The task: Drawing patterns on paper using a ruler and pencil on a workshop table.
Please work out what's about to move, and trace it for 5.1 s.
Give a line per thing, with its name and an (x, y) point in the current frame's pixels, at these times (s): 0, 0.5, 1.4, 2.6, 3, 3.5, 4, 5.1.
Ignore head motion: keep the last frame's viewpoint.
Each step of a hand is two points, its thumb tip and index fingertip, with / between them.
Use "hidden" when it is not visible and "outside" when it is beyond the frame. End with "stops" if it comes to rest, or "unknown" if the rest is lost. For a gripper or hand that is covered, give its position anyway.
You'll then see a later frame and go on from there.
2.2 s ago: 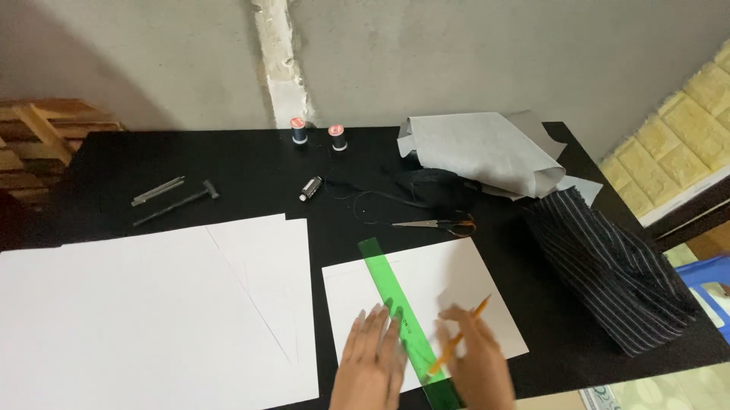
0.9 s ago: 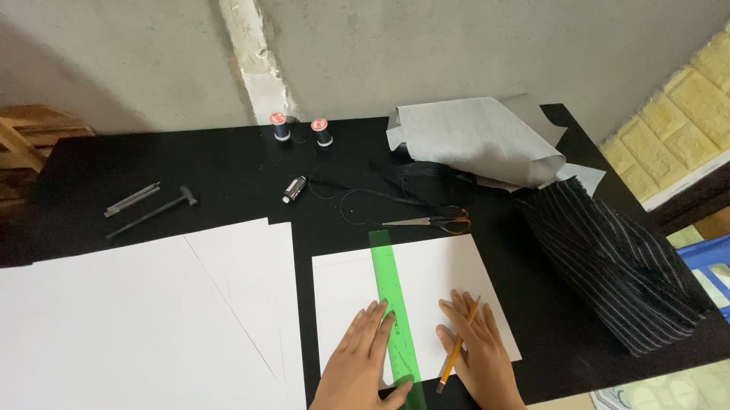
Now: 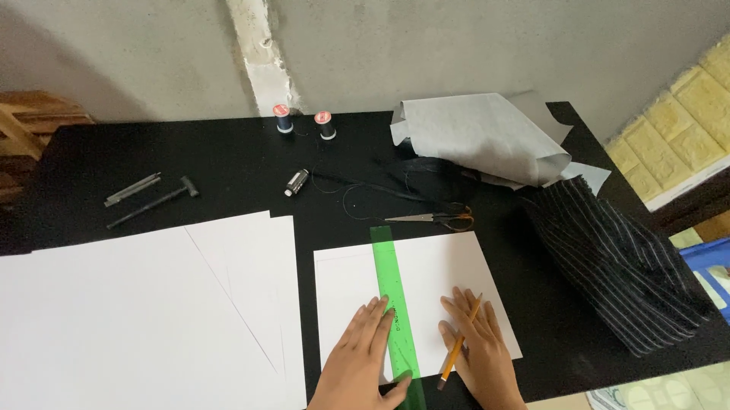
orange pencil: (460, 342) (460, 342) (465, 342) (438, 254) (434, 255) (426, 260) (432, 290) (463, 390)
right hand: (442, 332)/(444, 300) (442, 332)/(444, 300) (456, 327)/(451, 297) (410, 233)/(420, 260) (407, 235)/(417, 260) (399, 241)/(415, 264) (401, 268)/(420, 292) (427, 361)/(450, 390)

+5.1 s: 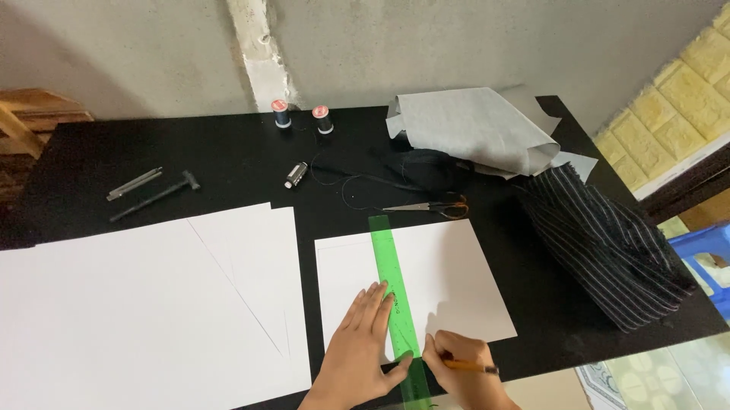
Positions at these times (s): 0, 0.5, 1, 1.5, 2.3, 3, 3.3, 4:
green transparent ruler: (397, 305) (396, 305) (395, 302) (394, 301) (393, 302) (392, 319) (395, 315) (602, 253)
orange pencil: (462, 366) (430, 293) (418, 234) (428, 228) (434, 278) (488, 367) (447, 376) (623, 359)
left hand: (413, 354)/(393, 295) (414, 356)/(393, 295) (413, 354)/(392, 293) (413, 354)/(392, 292) (412, 355)/(392, 293) (367, 364)/(353, 329) (324, 382)/(321, 357) (313, 351)/(326, 316)
right hand: (427, 341)/(450, 366) (408, 297)/(433, 306) (396, 236)/(420, 251) (402, 215)/(414, 242) (402, 266)/(420, 285) (456, 396)/(441, 350) (432, 403)/(425, 361) (600, 360)/(620, 324)

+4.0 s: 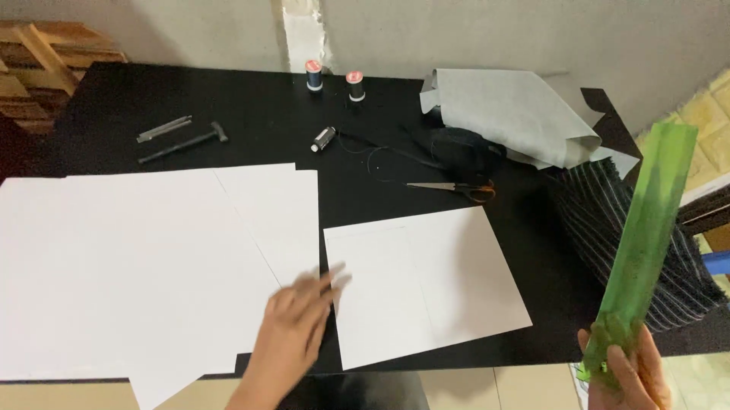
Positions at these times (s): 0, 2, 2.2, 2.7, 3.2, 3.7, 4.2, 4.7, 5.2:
green transparent ruler: (641, 251) (429, 226) (410, 241) (410, 227) (408, 221) stops
orange pencil: (639, 362) (536, 282) (518, 273) (499, 264) (486, 264) stops
small white paper sheet: (421, 282) (421, 282) (425, 265) stops
left hand: (327, 312)/(344, 280) (404, 321)/(401, 294) (394, 316)/(384, 285) (380, 281)/(371, 252) (379, 281)/(371, 245) stops
right hand: (614, 360)/(641, 327) (500, 259)/(489, 255) (491, 259)/(472, 251) (481, 249)/(465, 243) (459, 253)/(457, 234) (457, 253)/(457, 237) (457, 253)/(459, 239) (458, 253)/(459, 242) (458, 251)/(460, 245)

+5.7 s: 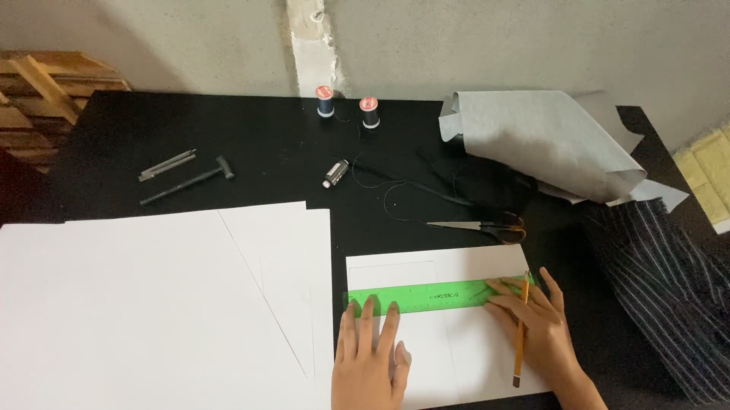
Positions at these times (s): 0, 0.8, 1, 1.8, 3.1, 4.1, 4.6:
orange pencil: (521, 329) (539, 330) (563, 317) (390, 273) (384, 274) (430, 268) (465, 265)
right hand: (490, 310)/(492, 302) (525, 306)/(507, 286) (562, 282)/(505, 273) (355, 263)/(376, 287) (352, 266)/(373, 287) (396, 264)/(420, 284) (431, 260)/(457, 283)

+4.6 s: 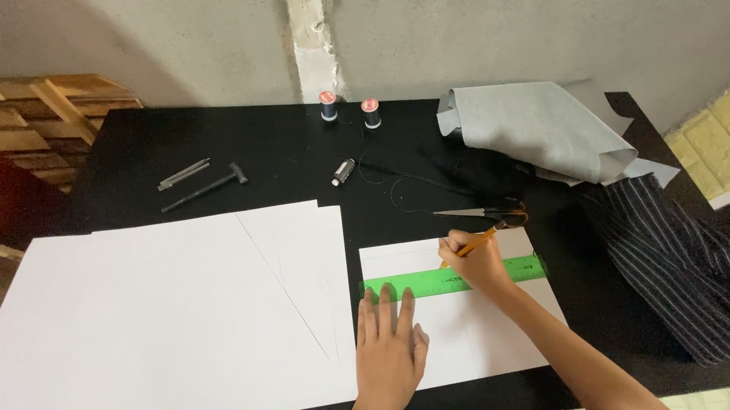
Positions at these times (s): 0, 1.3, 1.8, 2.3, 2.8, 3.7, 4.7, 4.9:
green transparent ruler: (453, 279) (453, 278) (452, 279) (464, 305) (471, 300) (484, 299) (208, 309) (208, 309)
orange pencil: (472, 245) (398, 249) (389, 249) (566, 255) (619, 357) (615, 369) (635, 347) (577, 305)
left hand: (418, 328)/(408, 292) (417, 329)/(407, 293) (415, 330)/(405, 293) (435, 334)/(413, 306) (430, 329)/(416, 307) (436, 323)/(435, 308) (305, 357)/(302, 334) (428, 390)/(410, 347)
right hand: (440, 243)/(466, 262) (377, 253)/(399, 263) (361, 251)/(385, 266) (523, 231)/(520, 255) (609, 321)/(602, 293) (593, 339)/(569, 326) (606, 313)/(608, 313) (554, 282)/(548, 284)

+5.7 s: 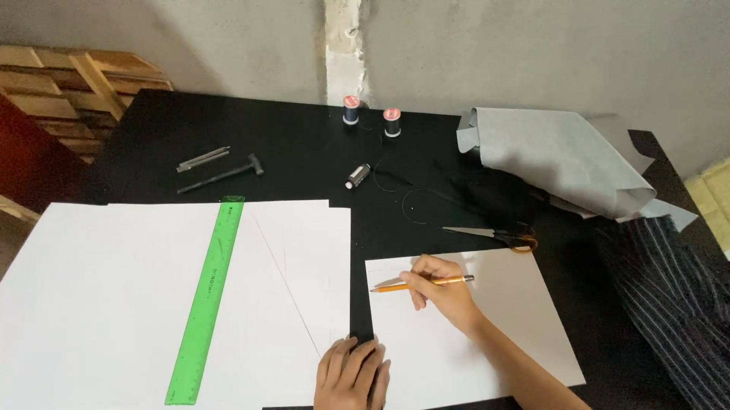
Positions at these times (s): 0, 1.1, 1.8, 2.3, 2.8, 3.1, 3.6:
orange pencil: (422, 284) (425, 284) (427, 266) (422, 275) stops
left hand: (387, 362)/(383, 352) (396, 366)/(385, 354) (396, 366)/(386, 370) stops
right hand: (403, 274)/(415, 287) (412, 270)/(424, 289) (405, 248)/(409, 270) (400, 260)/(412, 282) (401, 257)/(409, 280) (399, 261)/(409, 283) (399, 256)/(405, 278)

